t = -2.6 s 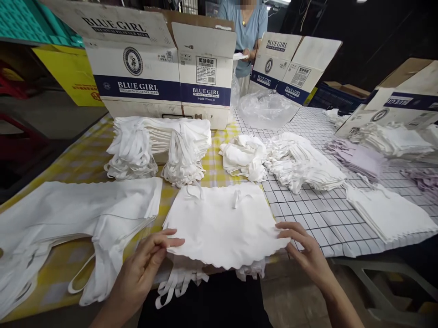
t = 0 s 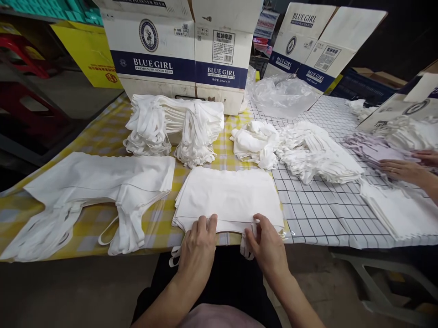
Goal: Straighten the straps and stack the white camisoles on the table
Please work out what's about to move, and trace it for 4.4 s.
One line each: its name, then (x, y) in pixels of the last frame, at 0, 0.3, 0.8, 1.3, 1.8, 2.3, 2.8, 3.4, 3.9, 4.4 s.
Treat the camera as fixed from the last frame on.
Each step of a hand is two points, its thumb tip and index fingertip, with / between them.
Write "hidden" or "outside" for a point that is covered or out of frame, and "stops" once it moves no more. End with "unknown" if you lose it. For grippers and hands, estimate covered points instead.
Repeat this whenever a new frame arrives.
white camisole: (228, 202) (228, 203) (231, 197) (232, 201) (234, 206) (235, 203) (229, 202) (231, 200) (151, 201) (41, 203)
left hand: (210, 233)/(217, 217) (207, 224)/(212, 215) (209, 200)/(210, 205) (194, 228)/(196, 223) (190, 249)/(192, 236) (184, 233)/(186, 222) (192, 185)/(186, 184) (192, 182)/(191, 185) unknown
right hand: (250, 229)/(253, 218) (261, 223)/(256, 219) (262, 207)/(258, 211) (277, 218)/(276, 213) (289, 239)/(283, 233) (287, 231)/(281, 231) (272, 195)/(275, 197) (273, 190)/(277, 200) unknown

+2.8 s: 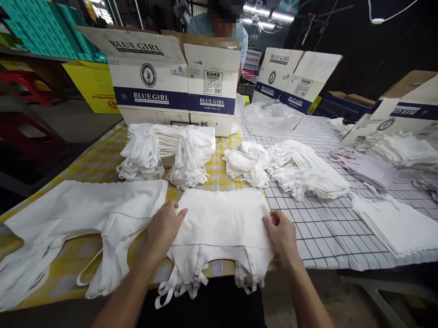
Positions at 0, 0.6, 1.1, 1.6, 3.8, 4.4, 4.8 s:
white camisole: (220, 228) (222, 229) (155, 234) (29, 243) (90, 212) stops
white camisole: hidden hidden (208, 219) (208, 219) (216, 220) (219, 223) (220, 223)

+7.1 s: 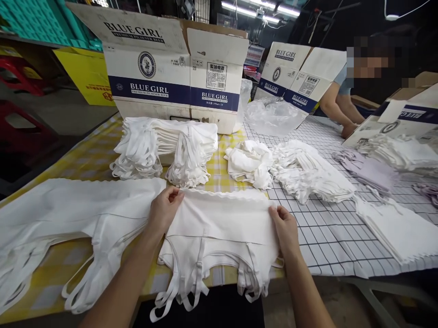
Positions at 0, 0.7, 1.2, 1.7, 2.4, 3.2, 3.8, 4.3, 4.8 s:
white camisole: (222, 223) (224, 224) (232, 215) (221, 256) (226, 255) (230, 260) hidden (55, 221) (86, 216)
left hand: (183, 195)/(181, 196) (193, 197)/(189, 194) (192, 183)/(188, 181) (160, 258)/(165, 262) (157, 274)/(180, 254) (160, 240)/(169, 229) unknown
right hand: (272, 209)/(270, 213) (267, 207)/(268, 215) (287, 196)/(283, 196) (292, 254)/(286, 255) (287, 273)/(279, 274) (304, 248)/(295, 247) outside (153, 189)/(153, 197) (166, 191)/(168, 187)

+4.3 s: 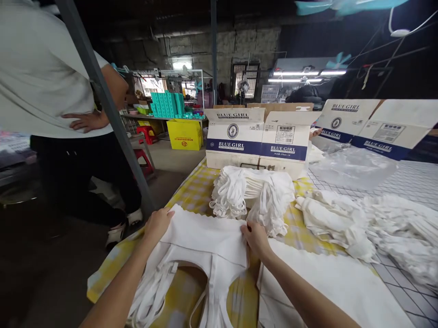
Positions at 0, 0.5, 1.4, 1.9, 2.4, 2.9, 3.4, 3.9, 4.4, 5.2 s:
white camisole: (202, 241) (209, 242) (237, 233) stops
white camisole: (322, 287) (322, 287) (316, 296) (314, 291) (316, 291) (315, 292) (329, 296) (325, 298) (316, 291) (315, 296)
left hand: (174, 212)/(172, 216) (183, 213)/(176, 201) outside/(309, 298) (314, 297)/(313, 301) (305, 274)/(303, 281) (307, 273)/(300, 278) outside/(297, 302) outside/(292, 311) unknown
right hand: (245, 227)/(246, 235) (260, 233)/(261, 229) outside outside (392, 321)/(385, 326) (392, 314)/(384, 317) outside outside outside (400, 294)/(401, 290)

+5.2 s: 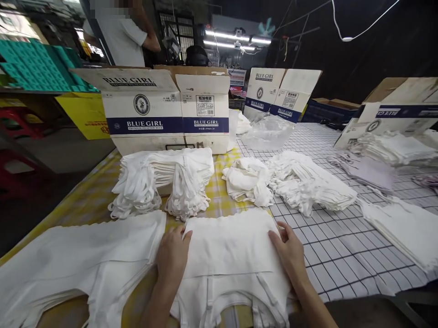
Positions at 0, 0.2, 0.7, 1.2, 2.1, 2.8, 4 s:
left hand: (187, 231)/(186, 232) (188, 228)/(187, 228) (190, 225)/(190, 226) (192, 229)/(193, 226) (264, 226)/(265, 228) (264, 224)/(265, 227) (264, 226)/(267, 230)
right hand: (273, 231)/(277, 225) (273, 230)/(274, 231) (274, 227)/(272, 218) (274, 227)/(270, 224) (271, 226)/(271, 231) (272, 218)/(273, 223) (268, 224)/(270, 228)

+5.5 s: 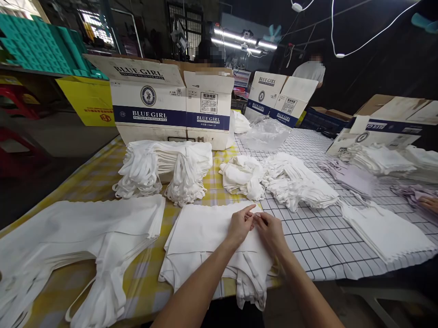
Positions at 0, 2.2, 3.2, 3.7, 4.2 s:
white camisole: (214, 241) outside (84, 233) (92, 230) (92, 230)
right hand: (255, 215)/(257, 224) (126, 223)/(138, 240) (159, 205)/(162, 212) (173, 217)/(168, 212) (361, 222)/(382, 220)

